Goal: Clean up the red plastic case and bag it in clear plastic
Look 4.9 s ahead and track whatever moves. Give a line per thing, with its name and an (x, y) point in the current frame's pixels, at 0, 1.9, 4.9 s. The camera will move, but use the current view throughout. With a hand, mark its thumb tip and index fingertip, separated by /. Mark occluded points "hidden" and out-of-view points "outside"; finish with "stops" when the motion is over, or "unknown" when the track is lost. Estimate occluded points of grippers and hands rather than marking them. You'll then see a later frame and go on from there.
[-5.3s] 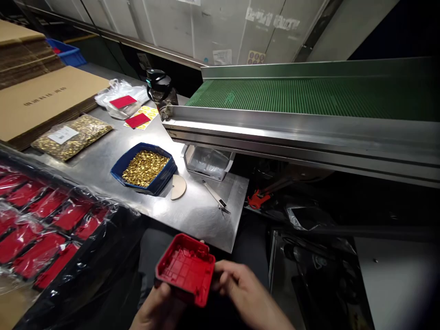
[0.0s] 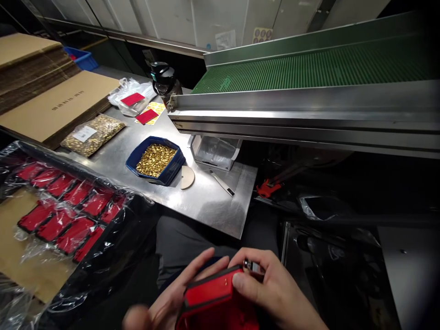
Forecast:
red plastic case with black trim: (214, 303) (214, 321) hidden
metal nail clippers: (252, 268) (223, 297) hidden
right hand: (229, 275)/(225, 279) (238, 305)/(225, 292) unknown

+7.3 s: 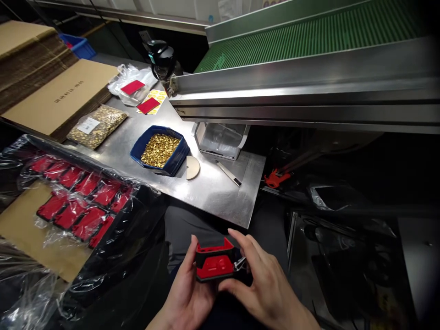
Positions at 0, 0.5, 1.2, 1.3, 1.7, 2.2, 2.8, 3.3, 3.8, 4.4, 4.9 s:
red plastic case with black trim: (217, 262) (248, 262) (237, 251) (233, 254) (226, 257) (226, 286) (203, 288) (188, 287) (192, 283) (201, 292) (199, 296)
metal nail clippers: (240, 264) (288, 262) (271, 251) (262, 247) (266, 239) (258, 246) (222, 196) (223, 192) stops
beige half-round scraper: (193, 168) (193, 168) (193, 168) (193, 168) (193, 168) (193, 168) (193, 168) (191, 165) (216, 298) (222, 307) (217, 305)
left hand: (201, 238)/(221, 245) (205, 266)/(220, 243) (229, 281)/(217, 230) (236, 283)/(222, 226) (224, 290)/(230, 232) (203, 235)/(228, 232) (186, 264)/(215, 252) (176, 246)/(198, 246) (188, 239)/(209, 242) (201, 244)/(221, 253) (202, 246)/(221, 257)
right hand: (221, 284)/(228, 236) (261, 263)/(257, 238) (248, 251)/(257, 260) (246, 241)/(254, 258) (250, 233)/(258, 252) (244, 242)/(239, 253) (219, 199)/(224, 194) (189, 170)/(194, 167) (223, 309)/(213, 301) (234, 316)/(222, 312) (223, 316)/(217, 310)

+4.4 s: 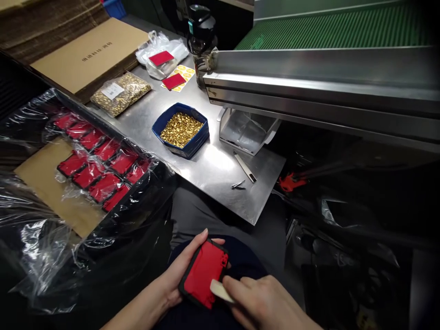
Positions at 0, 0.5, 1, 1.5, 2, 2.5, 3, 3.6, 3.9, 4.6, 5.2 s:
beige half-round scraper: (221, 291) (216, 288) (215, 272) (206, 280) (204, 289) (224, 293) (225, 293) (212, 291) (205, 291) (224, 276) (226, 288)
left hand: (211, 229)/(226, 242) (212, 231)/(227, 246) (209, 230)/(223, 245) (212, 232)/(225, 246) (213, 234)/(226, 252) (213, 233)/(226, 253) (212, 232)/(226, 259) (211, 235)/(220, 264) (214, 235)/(223, 258) (212, 234)/(223, 257) (210, 234)/(222, 251)
right hand: (233, 302)/(223, 295) (223, 299)/(218, 292) (225, 292)/(216, 285) (227, 297)/(218, 293) (223, 305)/(217, 301) (229, 305)/(217, 295) (230, 300)/(215, 286) (224, 298)/(213, 286) (222, 306)/(221, 314) (226, 295)/(222, 293) (227, 293)/(223, 293)

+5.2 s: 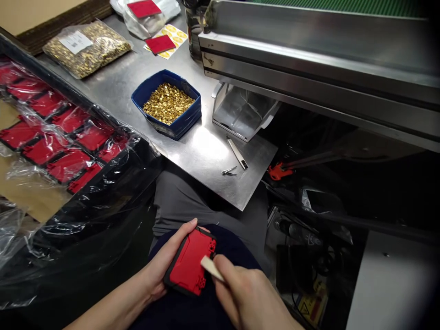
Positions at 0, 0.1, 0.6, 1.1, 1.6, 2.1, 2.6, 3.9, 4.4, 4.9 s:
red plastic case with black trim: (190, 261) (190, 258) (191, 261) (187, 256) (172, 235) (177, 222) (180, 229) hidden hidden hidden
beige half-round scraper: (212, 269) (199, 261) (203, 275) (212, 234) (207, 146) stops
orange air blow gun: (280, 171) (280, 171) (280, 171) (280, 171) (280, 171) (273, 171) (253, 249) (287, 222) (283, 175) (281, 172)
left hand: (197, 218)/(209, 234) (197, 218)/(208, 234) (199, 219)/(210, 235) (197, 216)/(206, 225) (167, 209)/(179, 204) (174, 202)/(184, 200) (174, 208)/(175, 201) unknown
right hand: (212, 274)/(208, 273) (210, 271)/(206, 270) (207, 272)/(209, 274) (217, 238)/(217, 237) (242, 144)/(239, 142) (282, 173)/(276, 161) (271, 253)/(260, 249) (300, 235)/(280, 220) (281, 172)/(287, 168) (267, 201)/(267, 200)

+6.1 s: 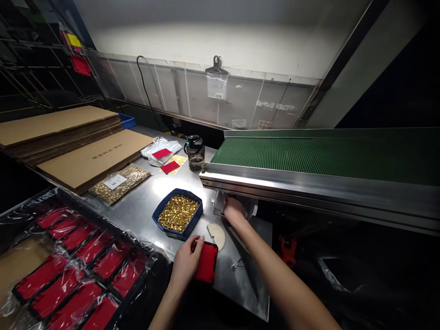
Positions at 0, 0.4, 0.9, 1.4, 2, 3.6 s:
small clear plastic bag: hidden hidden hidden (219, 203) (265, 267) hidden
left hand: (204, 237)/(203, 241) (213, 214)/(210, 210) (218, 196)/(213, 193) (216, 196)/(211, 197) (253, 251)/(250, 254) unknown

